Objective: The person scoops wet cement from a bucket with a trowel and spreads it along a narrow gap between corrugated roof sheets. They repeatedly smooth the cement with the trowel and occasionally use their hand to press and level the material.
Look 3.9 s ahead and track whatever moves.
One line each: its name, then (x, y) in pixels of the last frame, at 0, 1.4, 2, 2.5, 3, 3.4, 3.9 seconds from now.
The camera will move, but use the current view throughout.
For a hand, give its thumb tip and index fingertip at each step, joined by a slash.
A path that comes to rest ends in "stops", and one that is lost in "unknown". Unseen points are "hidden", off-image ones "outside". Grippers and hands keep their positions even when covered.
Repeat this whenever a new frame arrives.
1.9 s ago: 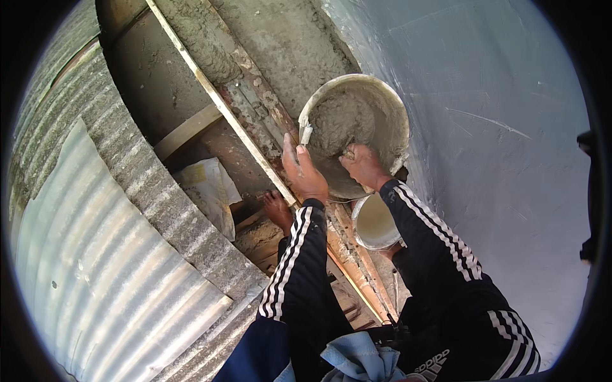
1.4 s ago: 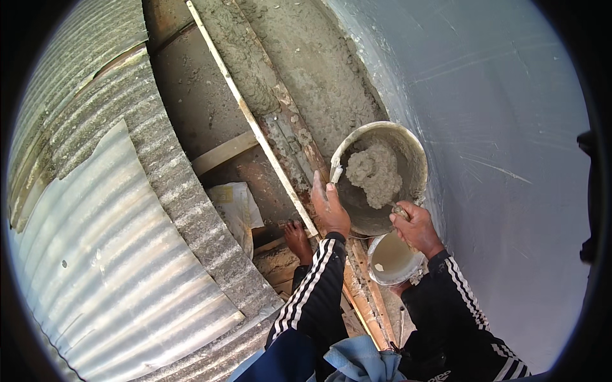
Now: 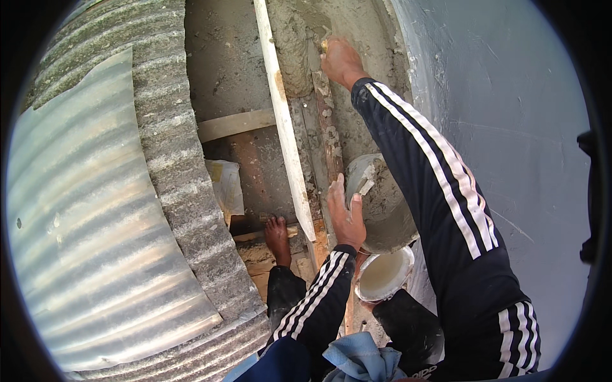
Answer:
large cement bucket with wire handle: (381, 203) (394, 198) (398, 203) (399, 195) (398, 202) (398, 201) (402, 217)
trowel with wooden handle: (320, 36) (379, 192) (408, 200) (357, 128) (418, 190) (421, 215) (467, 195)
left hand: (357, 195)/(340, 175) (341, 190)/(344, 186) (349, 192)/(348, 179) (346, 191)/(345, 177) (354, 225)/(346, 204) (366, 253)/(365, 241) (339, 258)/(352, 251)
right hand: (326, 57)/(329, 47) (373, 205)/(377, 209) (408, 226)/(410, 217) (360, 168)/(368, 151) (413, 211)/(414, 209) (408, 249)/(413, 238) (445, 237)/(455, 202)

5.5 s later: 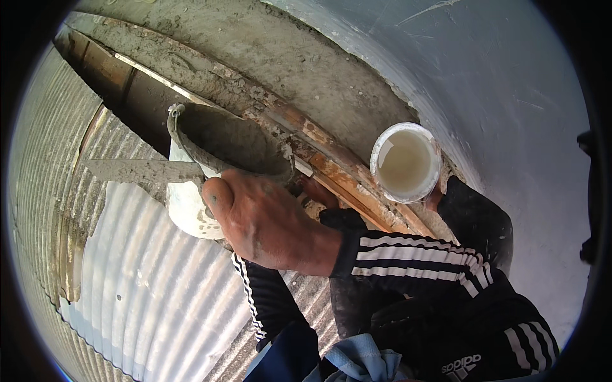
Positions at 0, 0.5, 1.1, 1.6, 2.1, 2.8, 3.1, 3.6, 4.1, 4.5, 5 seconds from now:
large cement bucket with wire handle: (218, 162) (220, 161) (207, 111) (205, 92) (191, 122) (308, 114) (255, 198) (309, 235) (316, 241) (308, 240) (305, 241)
trowel with wooden handle: (167, 172) (187, 132) (230, 55) (250, 33) (203, 57) (236, 17) (230, 90) (302, 106) (242, 81) (252, 100) (300, 114)
right hand: (222, 210)/(223, 201) (235, 192)/(238, 163) (234, 69)/(239, 44) (232, 40)/(242, 15) (157, 48)/(157, 47) (264, 146)/(298, 77) (254, 223)/(279, 168) (302, 116)/(315, 109) (248, 106)/(253, 97) (261, 122)/(266, 110) (304, 128)/(308, 128)

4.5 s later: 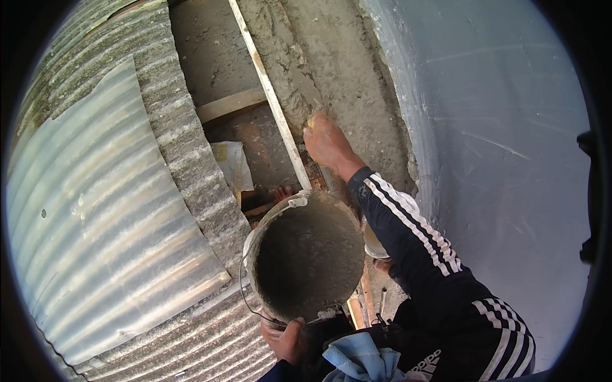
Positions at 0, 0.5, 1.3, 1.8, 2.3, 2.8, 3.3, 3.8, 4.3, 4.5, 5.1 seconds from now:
large cement bucket with wire handle: (306, 256) (302, 256) (303, 256) (299, 245) (325, 213) (383, 210) (346, 212) (321, 262) (305, 261) stops
trowel with wooden handle: (310, 100) (336, 139) (292, 61) (349, 75) (319, 172) (309, 185) (352, 211) (327, 89) (303, 83) (309, 46) (311, 63)
left hand: (297, 321)/(281, 302) (291, 322)/(277, 303) (295, 315)/(280, 303) (285, 304)/(275, 290) (264, 265)/(254, 281) (294, 254)/(284, 273) (293, 277)/(284, 269) (298, 321)/(287, 304) (290, 323)/(279, 308) (287, 325)/(276, 310) (283, 325)/(274, 307)
right hand: (305, 125)/(313, 116) (333, 153)/(332, 154) (285, 77)/(298, 76) (356, 123)/(362, 110) (346, 208)/(344, 194) (333, 217)/(332, 200) (378, 240)/(385, 238) (325, 103)/(332, 108) (304, 109)/(312, 98) (309, 72)/(318, 60) (315, 96)/(321, 83)

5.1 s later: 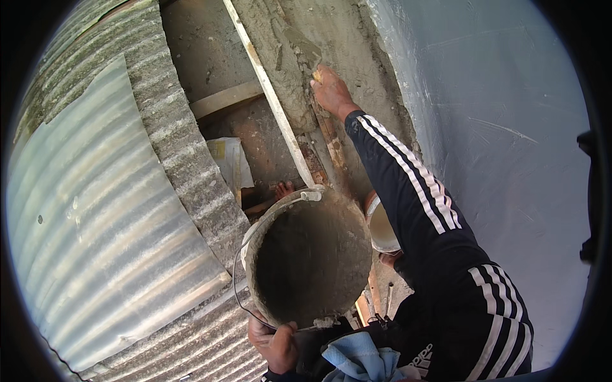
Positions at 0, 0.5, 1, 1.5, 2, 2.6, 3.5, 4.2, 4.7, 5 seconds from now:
large cement bucket with wire handle: (308, 258) (300, 255) (296, 255) (291, 244) (376, 227) (468, 211) (429, 242) (182, 205) (183, 212) (189, 203)
trowel with wooden handle: (308, 53) (305, 114) (293, 59) (333, 187) (394, 147) (329, 221) (325, 255) (390, 179) (330, 149) (331, 162)
left hand: (288, 327)/(277, 308) (278, 326)/(266, 309) (276, 323)/(261, 306) (252, 306)/(242, 306) (244, 296)/(237, 321) unknown
right hand: (313, 86)/(319, 72) (310, 143)/(317, 130) (285, 90)/(292, 83) (373, 221)/(374, 175) (408, 223)/(407, 188) (372, 279)/(366, 251) (368, 268)/(338, 274) (402, 188)/(387, 191) (325, 176)/(336, 166) (326, 183)/(337, 174)

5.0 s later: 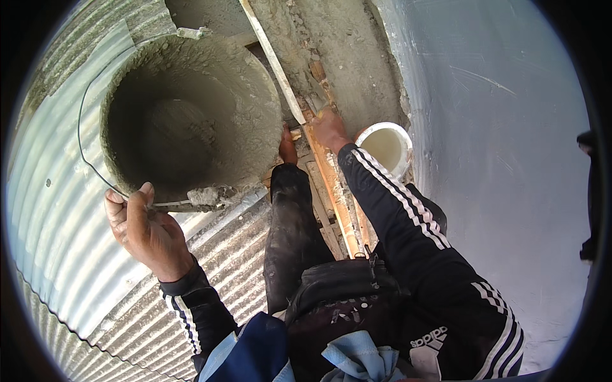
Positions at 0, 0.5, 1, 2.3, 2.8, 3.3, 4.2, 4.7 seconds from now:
large cement bucket with wire handle: (191, 121) (244, 90) (375, 43) hidden hidden hidden (129, 169) (181, 151)
trowel with wooden handle: (320, 100) (301, 78) (421, 121) hidden hidden outside (346, 123) (333, 119)
left hand: (143, 190)/(131, 187) (133, 154)/(126, 168) (91, 185)/(85, 217) unknown
right hand: (315, 119)/(326, 111) (361, 131)/(361, 92) (400, 172)/(401, 162) (503, 300)/(585, 260) (515, 198)/(549, 142) (436, 297)/(357, 241) (348, 139)/(352, 127) (334, 138)/(344, 124)

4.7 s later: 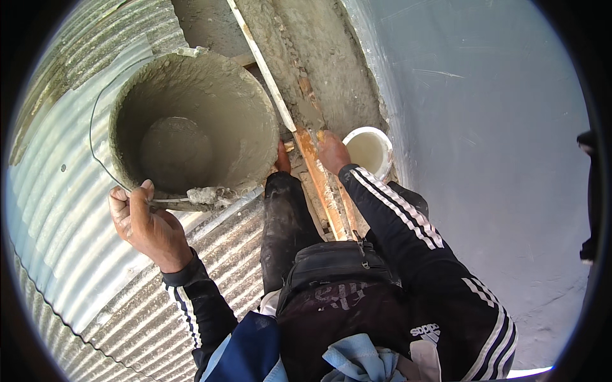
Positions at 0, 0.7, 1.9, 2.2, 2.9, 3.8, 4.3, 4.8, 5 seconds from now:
large cement bucket with wire handle: (194, 129) (193, 135) (209, 126) (238, 130) (266, 103) (278, 88) (296, 121) (288, 217) (295, 251)
trowel with wooden handle: (318, 124) (312, 120) (339, 93) (335, 86) (461, 170) stops
left hand: (143, 188)/(136, 189) (144, 190)/(134, 186) (157, 179)/(154, 179) (182, 172)/(180, 166) (178, 108)/(185, 108) (203, 94)/(210, 100) (188, 172)/(201, 168) (212, 340)/(222, 335) (258, 339)/(262, 335)
right hand: (321, 141)/(329, 130) (305, 134)/(303, 140) (331, 99)/(332, 105) (329, 105)/(341, 99) (468, 286)/(488, 260) unknown

